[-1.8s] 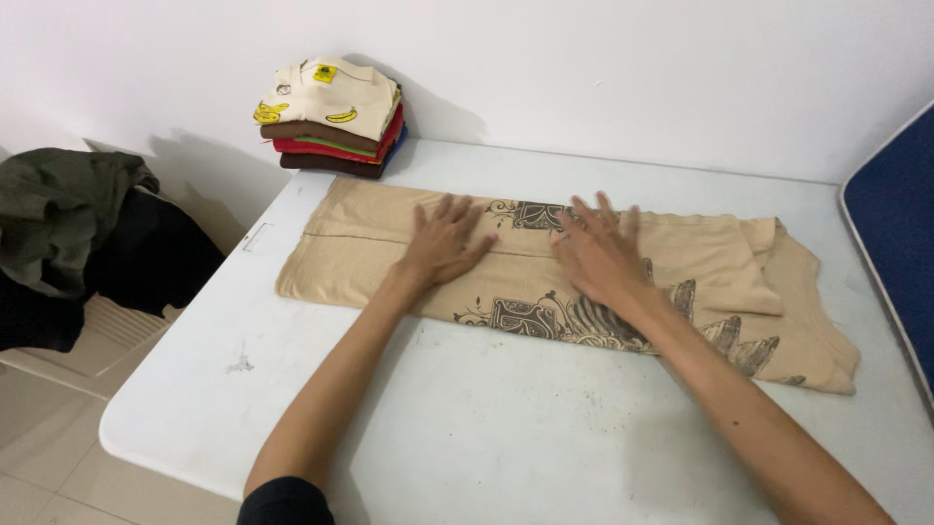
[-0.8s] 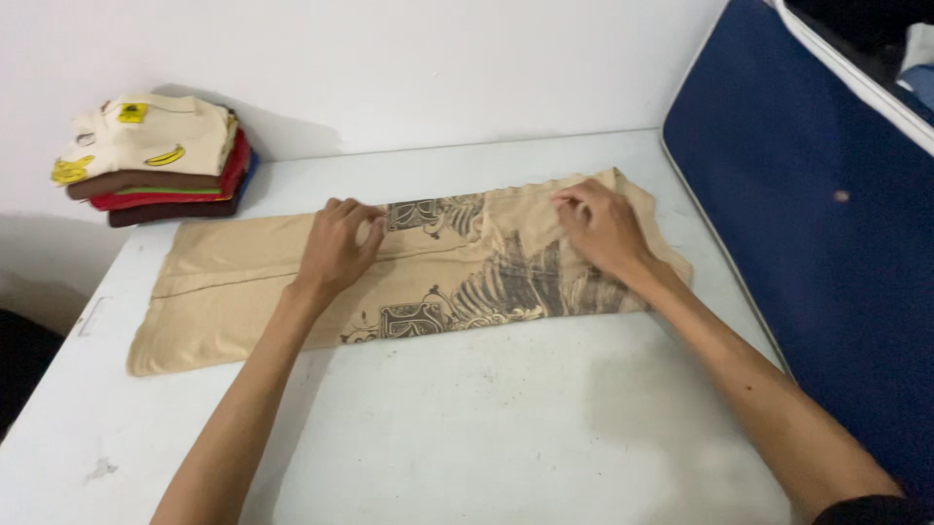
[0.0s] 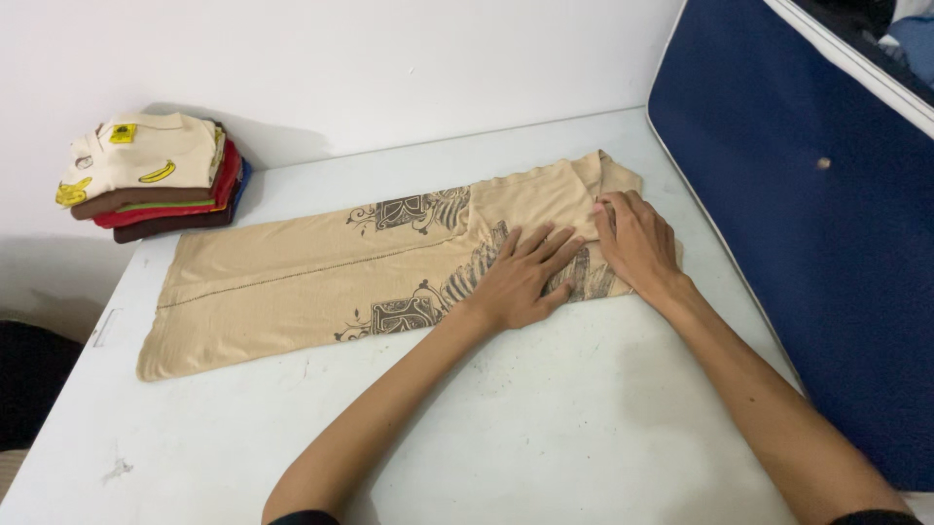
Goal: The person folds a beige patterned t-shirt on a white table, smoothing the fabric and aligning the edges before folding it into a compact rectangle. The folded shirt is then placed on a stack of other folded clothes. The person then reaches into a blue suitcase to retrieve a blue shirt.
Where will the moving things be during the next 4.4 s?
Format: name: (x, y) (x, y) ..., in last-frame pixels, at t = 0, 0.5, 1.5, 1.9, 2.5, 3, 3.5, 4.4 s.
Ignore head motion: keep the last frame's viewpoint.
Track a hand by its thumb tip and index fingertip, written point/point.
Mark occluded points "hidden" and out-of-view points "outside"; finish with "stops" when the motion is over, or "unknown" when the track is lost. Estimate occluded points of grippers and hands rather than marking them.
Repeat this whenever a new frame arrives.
left hand: (569, 284)/(578, 236) (467, 207)/(461, 201) (475, 237)/(477, 207) (476, 239)/(478, 208) (517, 267)/(513, 259) (514, 247)/(519, 235) (490, 249)/(507, 226) (480, 241)/(493, 247)
right hand: (597, 211)/(604, 205) (591, 222)/(603, 213) (586, 224)/(594, 210) (584, 225)/(592, 211) (590, 224)/(599, 210) (588, 222)/(607, 191) (591, 227)/(584, 196) (578, 259)/(585, 261)

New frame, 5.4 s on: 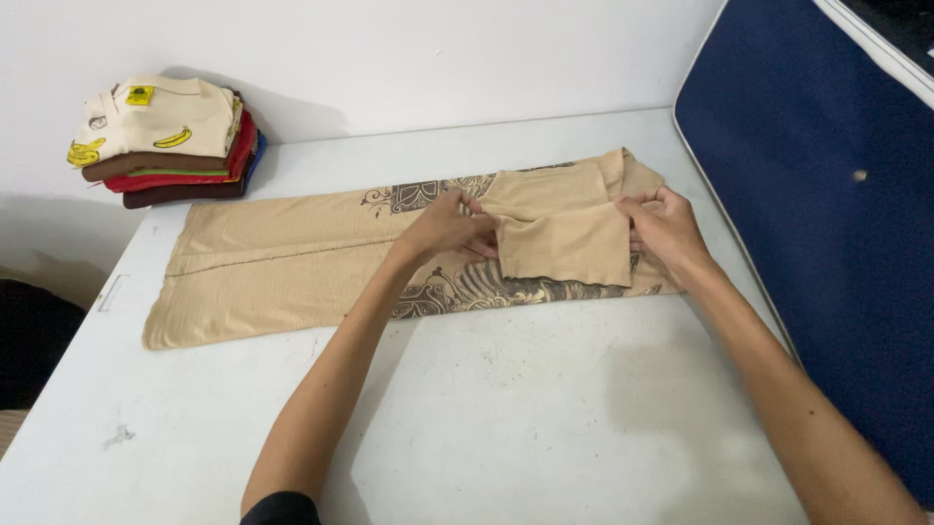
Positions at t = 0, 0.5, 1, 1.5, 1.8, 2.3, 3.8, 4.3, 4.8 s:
left hand: (495, 222)/(479, 212) (487, 229)/(503, 209) (511, 231)/(513, 215) (508, 251)/(532, 223) (514, 251)/(531, 221) (518, 273)/(536, 223) (512, 230)/(503, 228) (497, 227)/(492, 226) (503, 225)/(502, 203)
right hand: (621, 201)/(626, 204) (610, 233)/(601, 204) (598, 233)/(595, 219) (617, 234)/(600, 210) (615, 243)/(607, 207) (618, 264)/(602, 209) (610, 222)/(605, 211) (609, 223)/(610, 215) (611, 223)/(616, 208)

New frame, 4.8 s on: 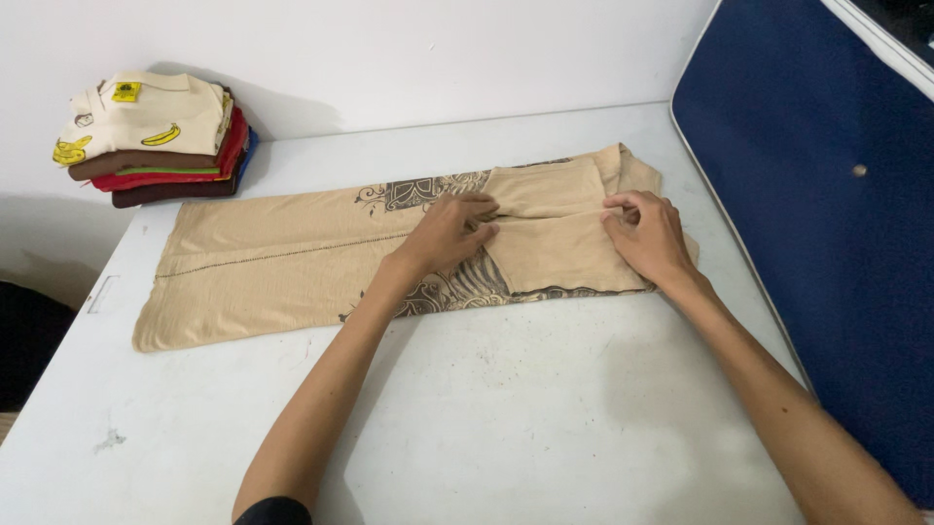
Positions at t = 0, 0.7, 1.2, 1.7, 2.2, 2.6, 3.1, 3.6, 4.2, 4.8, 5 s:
beige patterned t-shirt: (416, 246) (415, 249) (415, 249) (418, 247) (423, 249) (423, 249) (423, 249) (423, 249) (452, 247) (469, 247) (469, 247)
left hand: (496, 223)/(495, 201) (493, 225)/(495, 218) (492, 221)/(492, 220) (510, 234)/(506, 204) (518, 242)/(511, 208) (518, 241)/(516, 207) (515, 235)/(518, 206) (492, 246)/(490, 205) (278, 264)/(272, 239) (253, 260)/(235, 237) (251, 259)/(234, 241)
right hand: (605, 220)/(611, 205) (613, 212)/(618, 208) (611, 215)/(621, 210) (577, 238)/(582, 202) (581, 234)/(588, 201) (565, 243)/(572, 203) (571, 234)/(575, 198) (553, 247)/(564, 204) (589, 239)/(593, 198) (599, 228)/(615, 191) (598, 229)/(616, 192)

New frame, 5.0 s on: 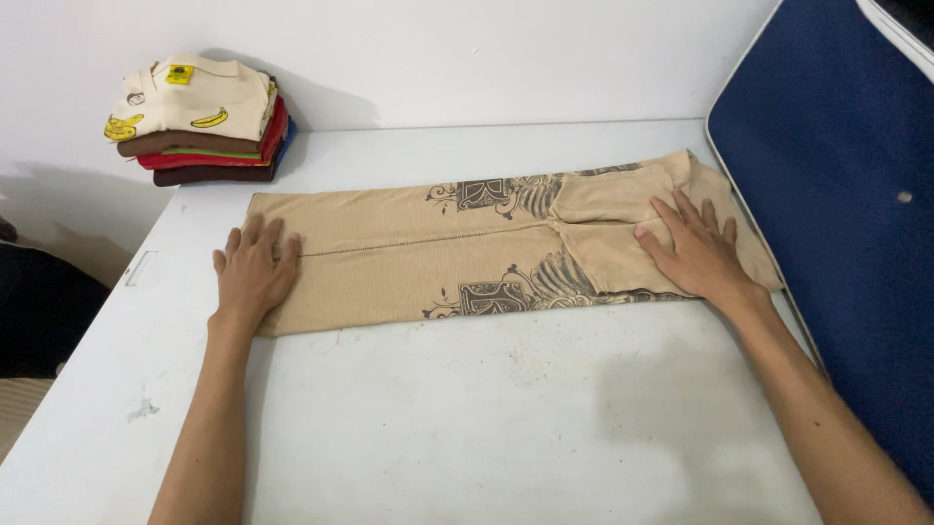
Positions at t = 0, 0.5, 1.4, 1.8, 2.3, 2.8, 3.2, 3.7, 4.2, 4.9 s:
beige patterned t-shirt: (505, 245) (504, 243) (498, 249) (503, 247) (508, 247) (504, 251) (528, 257) (545, 261) (557, 261) (553, 260)
left hand: (295, 240)/(278, 221) (251, 251)/(232, 263) (262, 247)/(240, 267) (250, 229)/(238, 261) (239, 226)/(257, 241) (228, 213)/(257, 221) (314, 193)/(340, 211) (485, 192)/(491, 211) (584, 239)/(579, 251) (417, 216)/(429, 201)
right hand: (639, 236)/(658, 201) (628, 228)/(638, 206) (522, 230)/(530, 207) (526, 233)/(532, 207) (525, 237)/(525, 202) (553, 231)/(557, 201) (531, 243)/(539, 210) (569, 227)/(560, 214) (618, 228)/(592, 233) (586, 251)/(580, 223)

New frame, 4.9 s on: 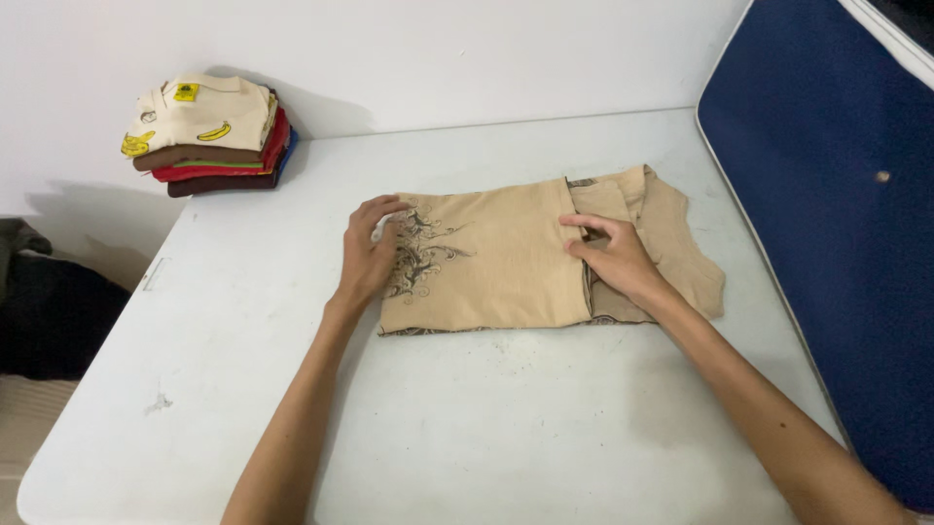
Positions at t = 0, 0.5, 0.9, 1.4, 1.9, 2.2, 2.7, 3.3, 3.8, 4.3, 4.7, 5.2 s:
beige patterned t-shirt: (540, 257) (562, 252) (569, 249) (569, 249) (569, 258) (574, 254) (570, 252) (548, 232) (515, 226) (528, 231) (530, 219) (529, 221)
left hand: (395, 220)/(407, 205) (436, 227)/(437, 206) (440, 226)/(437, 202) (450, 237)/(446, 212) (433, 196)/(447, 177) (441, 194)/(449, 187) (440, 192)/(442, 193) (421, 184)/(422, 183) (433, 231)/(412, 203) (448, 294)/(427, 238) (430, 283)/(437, 234) (441, 292)/(445, 241)
right hand: (563, 245)/(557, 218) (653, 222)/(644, 195) (686, 214)/(679, 194) (683, 234)/(681, 215) (658, 183)/(644, 168) (647, 190)/(646, 182) (653, 160)/(655, 156) (622, 149)/(627, 146) (619, 219)/(630, 216) (635, 255)/(648, 241) (638, 241)/(643, 228) (651, 242)/(652, 215)

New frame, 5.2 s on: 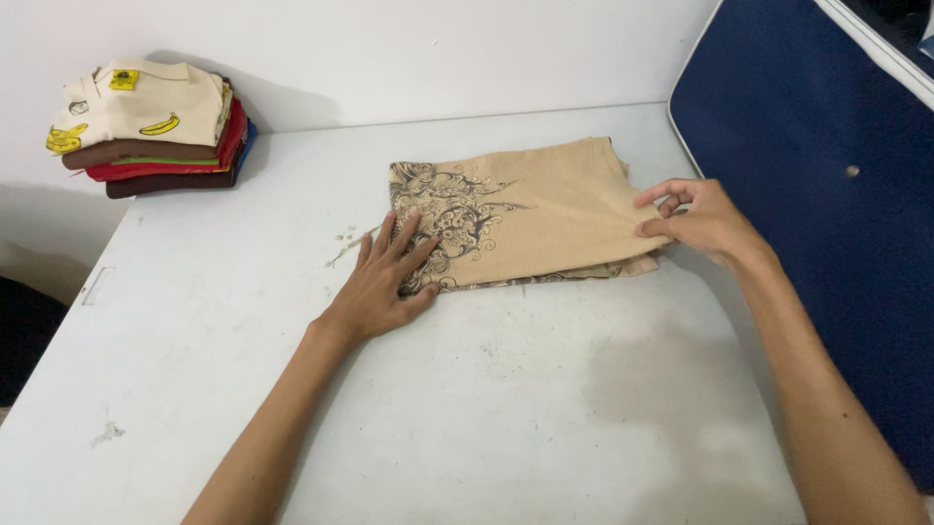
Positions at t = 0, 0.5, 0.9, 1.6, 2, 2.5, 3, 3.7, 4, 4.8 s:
left hand: (430, 292)/(433, 237) (430, 280)/(431, 240) (475, 220)/(459, 184) (458, 188)/(434, 176) (461, 191)/(437, 162) (463, 192)/(432, 163) (463, 190)/(438, 161) (499, 211)/(482, 177) (516, 230)/(496, 185) (450, 202)/(427, 175)
right hand: (642, 236)/(641, 208) (639, 248)/(629, 224) (535, 205)/(530, 180) (517, 183)/(526, 168) (540, 169)/(551, 138) (554, 162)/(558, 139) (521, 194)/(536, 168) (561, 201)/(583, 166) (526, 225)/(532, 188) (537, 190)/(535, 163)

